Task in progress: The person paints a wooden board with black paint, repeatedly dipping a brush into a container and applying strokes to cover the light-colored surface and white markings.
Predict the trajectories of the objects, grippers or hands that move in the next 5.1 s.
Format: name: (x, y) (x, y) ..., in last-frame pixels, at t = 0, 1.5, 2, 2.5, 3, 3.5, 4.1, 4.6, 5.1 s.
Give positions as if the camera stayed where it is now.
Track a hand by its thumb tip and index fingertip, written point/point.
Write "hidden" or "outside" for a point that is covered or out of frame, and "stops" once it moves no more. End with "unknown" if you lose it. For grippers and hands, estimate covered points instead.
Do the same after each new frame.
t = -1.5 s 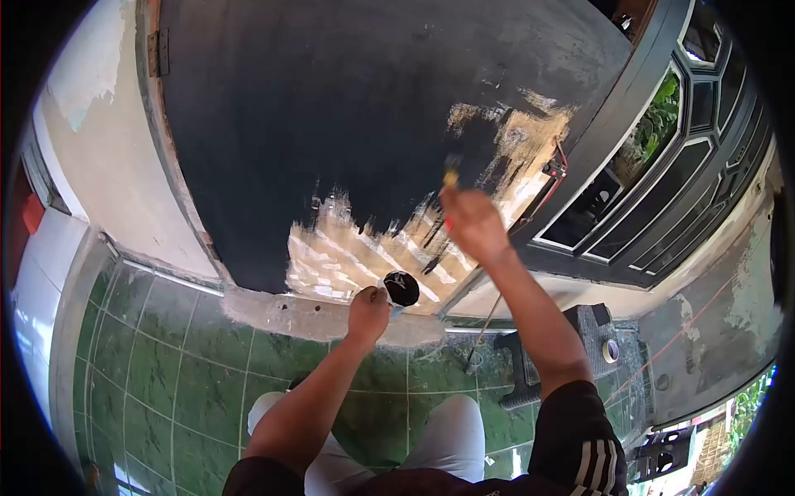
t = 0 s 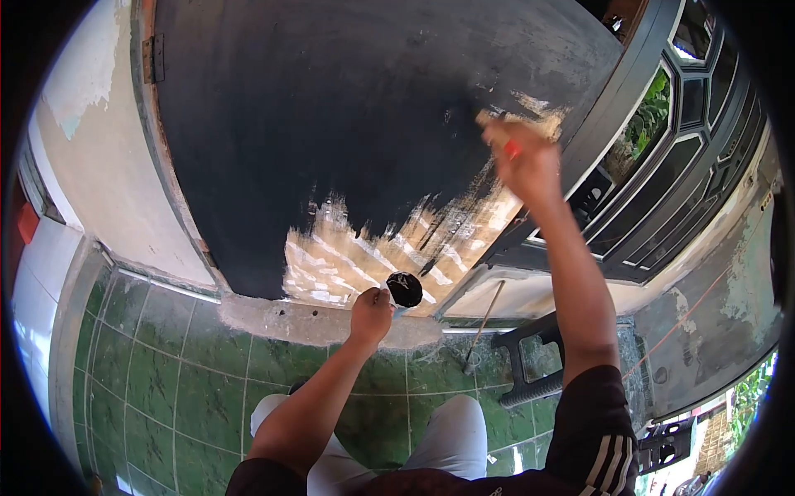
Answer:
paintbrush with red-tipped wooden handle: (491, 126) (419, 230) (498, 57) (421, 204) (529, 33) (412, 218) (520, 58) (478, 141) (515, 75)
right hand: (496, 137)/(487, 128) (425, 235)/(419, 230) (502, 59)/(501, 53) (429, 220)/(421, 210) (530, 32)/(528, 24) (419, 227)/(414, 217) (520, 80)/(516, 62) (480, 142)/(477, 142) (515, 106)/(506, 90)

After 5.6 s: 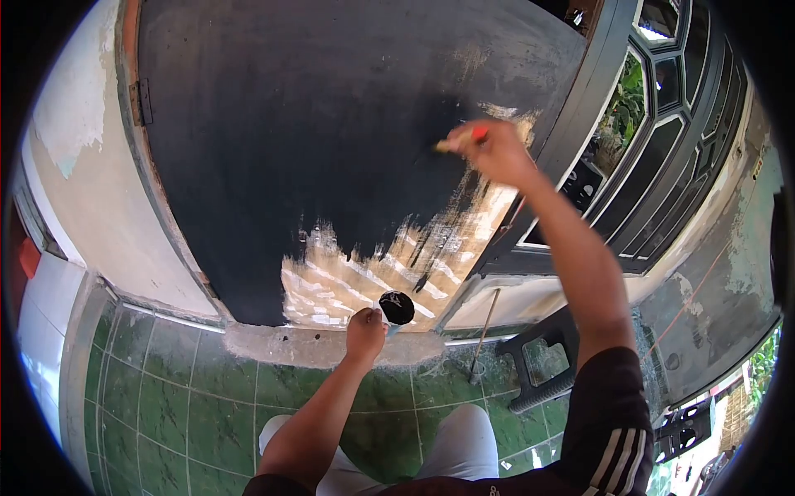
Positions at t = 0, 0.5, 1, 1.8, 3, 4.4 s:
paintbrush with red-tipped wooden handle: (452, 143) (473, 116) (475, 97) (454, 118) (453, 319) (455, 287)
small white cup of black paint: (395, 310) (396, 312) (402, 311) (396, 312) (413, 313) (409, 303)
left hand: (378, 310)/(382, 320) (380, 313)/(384, 321) (385, 311)/(388, 318) (379, 312)/(384, 322) (396, 311)/(399, 317) (392, 304)/(396, 311)
right hand: (454, 142)/(453, 139) (477, 151)/(468, 129) (477, 98)/(474, 93) (452, 118)/(453, 114) (457, 323)/(462, 318) (469, 290)/(467, 288)

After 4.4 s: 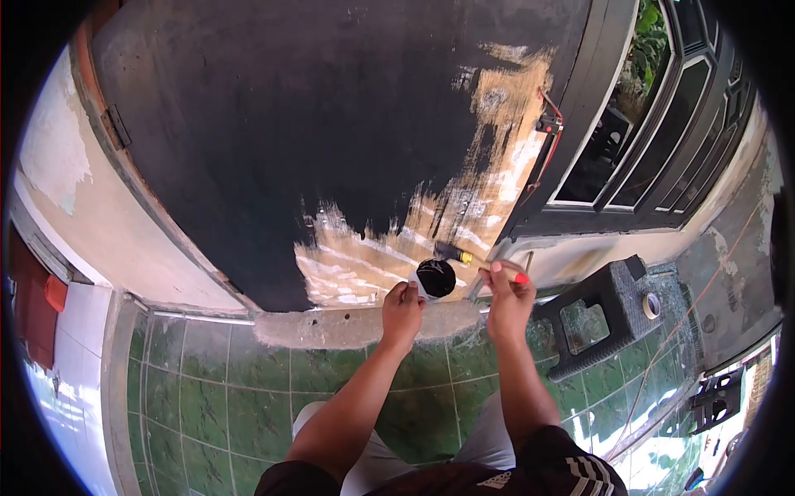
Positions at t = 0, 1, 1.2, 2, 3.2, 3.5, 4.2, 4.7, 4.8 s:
paintbrush with red-tipped wooden handle: (479, 262) (517, 67) (462, 170) (475, 118) (474, 83) (471, 76) (504, 73) (468, 132) (447, 214)
small white cup of black paint: (432, 280) (424, 281) (425, 284) (420, 284) (419, 287) (418, 288) (415, 287) (419, 285) (421, 286)
left hand: (413, 283)/(419, 290) (403, 282)/(410, 291) (403, 285)/(411, 294) (400, 286)/(408, 296) (400, 289)/(407, 298) (398, 289)/(406, 300) (393, 288)/(402, 297) (400, 287)/(407, 295) (402, 287)/(409, 295)
right hand: (495, 264)/(493, 261) (520, 77)/(525, 70) (472, 184)/(465, 173) (486, 134)/(480, 123) (493, 118)/(476, 99) (486, 115)/(467, 100) (500, 88)/(502, 81) (479, 161)/(467, 153) (459, 227)/(448, 221)

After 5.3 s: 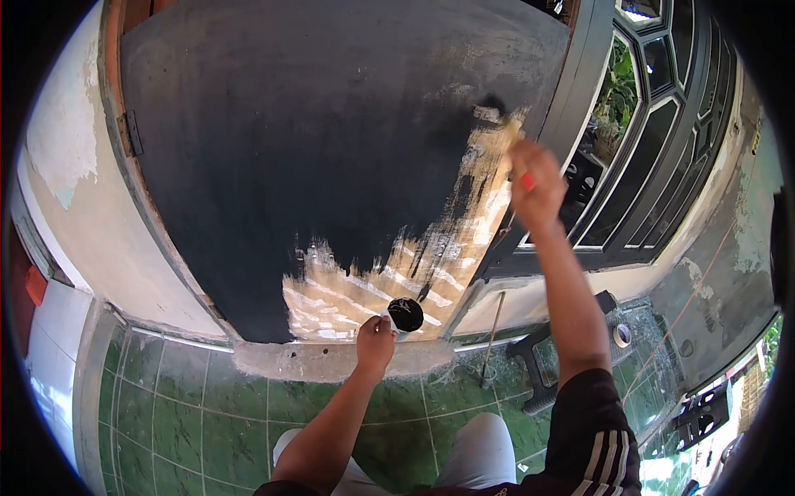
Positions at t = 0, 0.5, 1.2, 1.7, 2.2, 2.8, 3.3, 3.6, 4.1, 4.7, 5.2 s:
paintbrush with red-tipped wooden handle: (515, 143) (505, 154) (449, 189) (400, 276) (434, 276) (466, 216) (476, 291) (492, 290) (454, 304) (454, 301) (464, 300)
small white cup of black paint: (404, 317) (411, 321) (388, 376) (395, 373) (389, 381) (407, 386) (413, 352) (430, 317) (431, 316) (432, 307) (436, 300)
left hand: (387, 317)/(391, 324) (394, 320)/(397, 328) (369, 373)/(375, 378) (380, 369)/(384, 377) (379, 377)/(380, 384) (398, 382)/(400, 388) (397, 348)/(401, 355) (408, 314)/(407, 316) (412, 314)/(418, 319) (413, 308)/(419, 314) (416, 300)/(419, 307)
right hand: (516, 156)/(512, 152) (507, 160)/(504, 154) (453, 197)/(448, 192) (412, 282)/(399, 275) (447, 300)/(436, 287) (479, 246)/(468, 231) (478, 297)/(484, 292) (500, 285)/(501, 288) (453, 301)/(458, 302) (452, 303)/(457, 302) (460, 303)/(469, 298)

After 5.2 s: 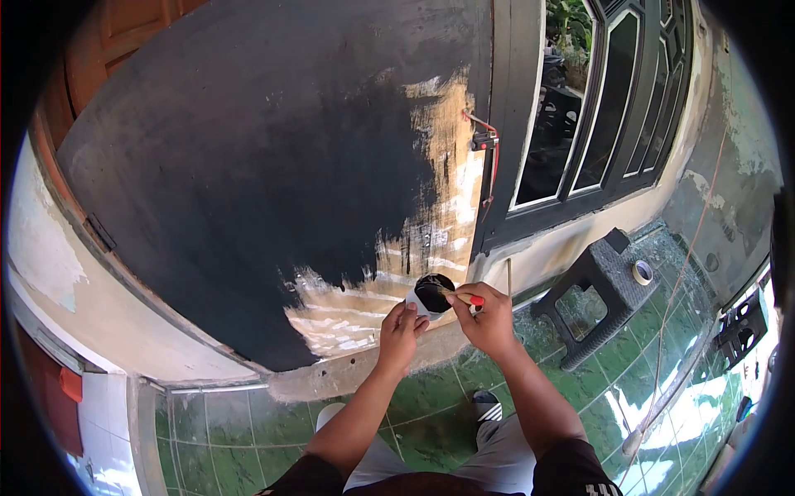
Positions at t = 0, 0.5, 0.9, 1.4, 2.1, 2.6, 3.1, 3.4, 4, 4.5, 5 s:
paintbrush with red-tipped wooden handle: (455, 295) (462, 294) (458, 295) (468, 239) (457, 211) (449, 167) (437, 160) (440, 93) (475, 66) (460, 180) (459, 229)
small white cup of black paint: (431, 296) (433, 297) (427, 295) (410, 303) (422, 391) (421, 396) (425, 397) (427, 397) (424, 396) (419, 383) (414, 388)
left hand: (410, 302)/(417, 307) (411, 303)/(419, 305) (405, 304)/(412, 305) (389, 314)/(393, 316) (408, 394)/(413, 394) (408, 397)/(413, 397) (412, 398)/(417, 399) (412, 398)/(417, 398) (409, 399)/(413, 398) (400, 387)/(407, 385) (396, 392)/(402, 390)
right hand: (452, 298)/(459, 291) (459, 290)/(464, 289) (455, 292)/(460, 293) (476, 235)/(476, 242) (453, 205)/(460, 213) (441, 165)/(446, 168) (428, 158)/(436, 161) (436, 90)/(442, 97) (466, 68)/(468, 72) (448, 181)/(457, 190) (452, 226)/(454, 223)

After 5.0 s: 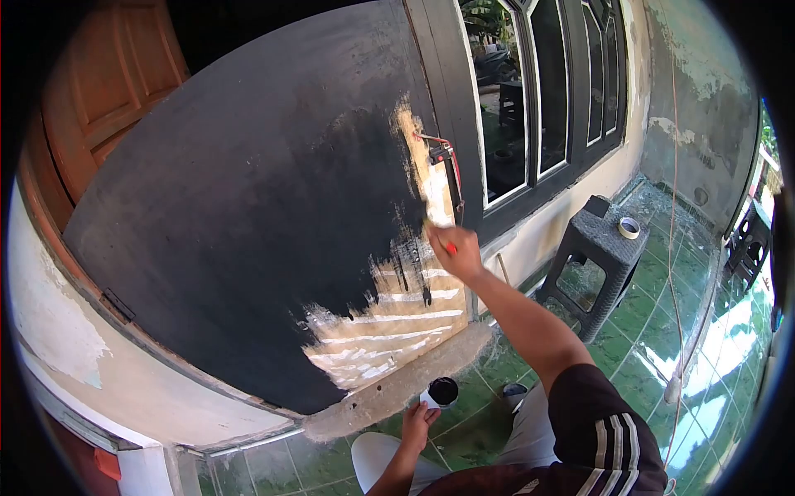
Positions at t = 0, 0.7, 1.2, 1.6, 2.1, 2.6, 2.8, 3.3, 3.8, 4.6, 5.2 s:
paintbrush with red-tipped wooden handle: (437, 236) (393, 143) (400, 184) (428, 183) (432, 211) (450, 259) (452, 262) (432, 249) (424, 204) (401, 181) (412, 215)
right hand: (430, 235)/(431, 232) (387, 140)/(390, 137) (391, 186)/(392, 179) (424, 189)/(427, 184) (425, 214)/(430, 218) (448, 264)/(449, 262) (446, 264)/(453, 269) (428, 251)/(428, 245) (417, 206)/(418, 197) (392, 185)/(397, 180) (403, 214)/(406, 213)

